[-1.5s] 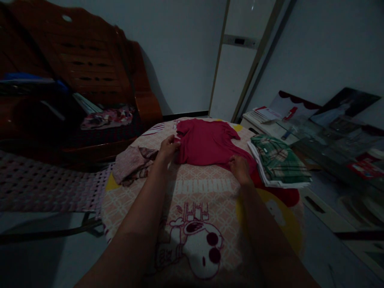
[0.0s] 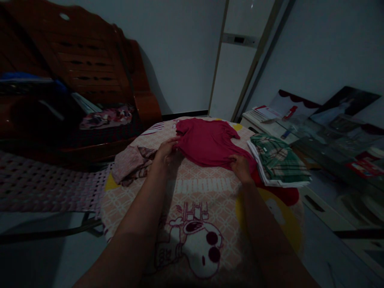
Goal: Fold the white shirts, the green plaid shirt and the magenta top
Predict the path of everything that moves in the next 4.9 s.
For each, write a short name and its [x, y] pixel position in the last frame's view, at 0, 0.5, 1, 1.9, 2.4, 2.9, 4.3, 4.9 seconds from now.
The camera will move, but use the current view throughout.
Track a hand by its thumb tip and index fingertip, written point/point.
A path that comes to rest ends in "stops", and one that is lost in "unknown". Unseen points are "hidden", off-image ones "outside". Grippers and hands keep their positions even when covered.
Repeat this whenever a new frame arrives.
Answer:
left hand: [181, 143]/[181, 137] [174, 140]/[173, 135] [173, 140]/[171, 136] [171, 143]/[168, 134] [171, 143]/[168, 135] [168, 144]/[167, 137] stops
right hand: [233, 163]/[227, 158] [227, 164]/[222, 157] [214, 168]/[208, 165] [210, 165]/[207, 166] [205, 164]/[205, 166] [205, 162]/[204, 164] [233, 164]/[231, 166] [232, 163]/[230, 165]

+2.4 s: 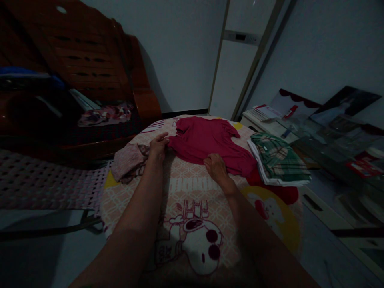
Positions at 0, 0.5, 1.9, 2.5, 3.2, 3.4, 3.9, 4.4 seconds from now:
left hand: [171, 141]/[168, 133] [168, 142]/[167, 135] [166, 141]/[165, 135] [166, 142]/[166, 136] [161, 140]/[161, 135] stops
right hand: [206, 162]/[205, 164] [205, 161]/[204, 163] [233, 163]/[231, 164] [233, 161]/[231, 163] [221, 163]/[219, 164] [221, 166]/[217, 165] [224, 163]/[220, 165] [212, 169]/[213, 170]

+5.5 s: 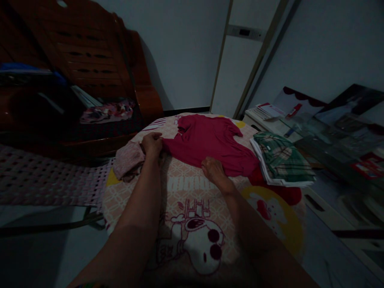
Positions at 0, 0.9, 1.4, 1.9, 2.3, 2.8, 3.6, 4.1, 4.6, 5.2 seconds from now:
magenta top: [208, 143] [208, 143] [207, 143] [206, 155] [205, 157] [206, 156] [203, 157] [200, 157] stops
left hand: [161, 139]/[161, 135] [161, 140]/[162, 135] [164, 143]/[169, 136] unknown
right hand: [203, 166]/[202, 167] [201, 169]/[200, 169] [211, 170]/[206, 170] [211, 193]/[202, 195] [202, 197]/[204, 199] [201, 187]/[199, 190] stops

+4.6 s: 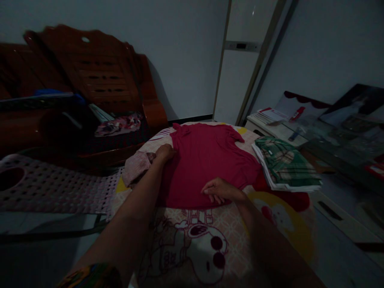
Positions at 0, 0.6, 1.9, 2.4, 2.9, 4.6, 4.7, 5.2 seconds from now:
magenta top: [203, 162] [203, 162] [204, 162] [203, 161] [205, 162] [217, 161] stops
left hand: [176, 152]/[173, 153] [172, 153]/[169, 148] [164, 160]/[166, 162] [169, 163]/[166, 165] [178, 172]/[182, 162] [203, 139]/[206, 138] [201, 138]/[205, 137] [203, 146]/[208, 140]
right hand: [204, 193]/[201, 195] [204, 193]/[201, 195] [195, 192]/[191, 191] [204, 186]/[201, 186] [195, 187]/[191, 182] [215, 191]/[203, 180] [216, 191]/[203, 181] [217, 197]/[204, 188]

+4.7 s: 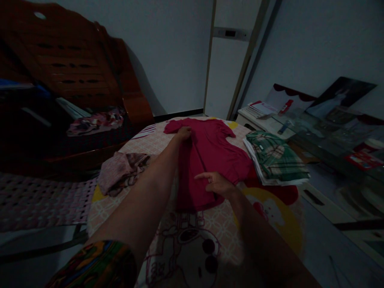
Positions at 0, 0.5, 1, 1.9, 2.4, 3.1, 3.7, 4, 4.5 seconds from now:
magenta top: [208, 158] [209, 159] [209, 159] [209, 159] [208, 160] [201, 160] [193, 161] stops
left hand: [190, 135]/[195, 134] [193, 143]/[198, 137] [194, 141]/[197, 139] [184, 132]/[186, 129] [182, 138]/[178, 138] [174, 136]/[177, 133] [167, 137]/[168, 134] [199, 163]/[202, 163] [216, 192]/[218, 186]
right hand: [207, 192]/[193, 181] [209, 198]/[195, 189] [204, 198]/[201, 196] [196, 188]/[195, 190] unknown

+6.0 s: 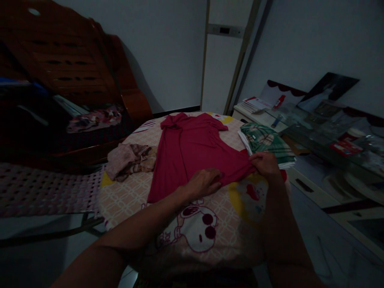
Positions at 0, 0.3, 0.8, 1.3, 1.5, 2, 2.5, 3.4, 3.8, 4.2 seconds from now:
left hand: [219, 184]/[223, 176] [224, 188]/[224, 170] [216, 186]/[220, 188] [191, 170]/[191, 172] [188, 183]/[187, 183] [183, 193]/[190, 186] [187, 194]/[190, 194] [221, 181]/[223, 183] [222, 186]/[225, 188] [222, 182]/[223, 185]
right hand: [251, 160]/[249, 160] [254, 154]/[254, 152] [255, 161]/[253, 162] [206, 191]/[205, 188] [205, 188]/[204, 188] [215, 187]/[211, 186] [218, 173]/[216, 174] [232, 171]/[232, 171] stops

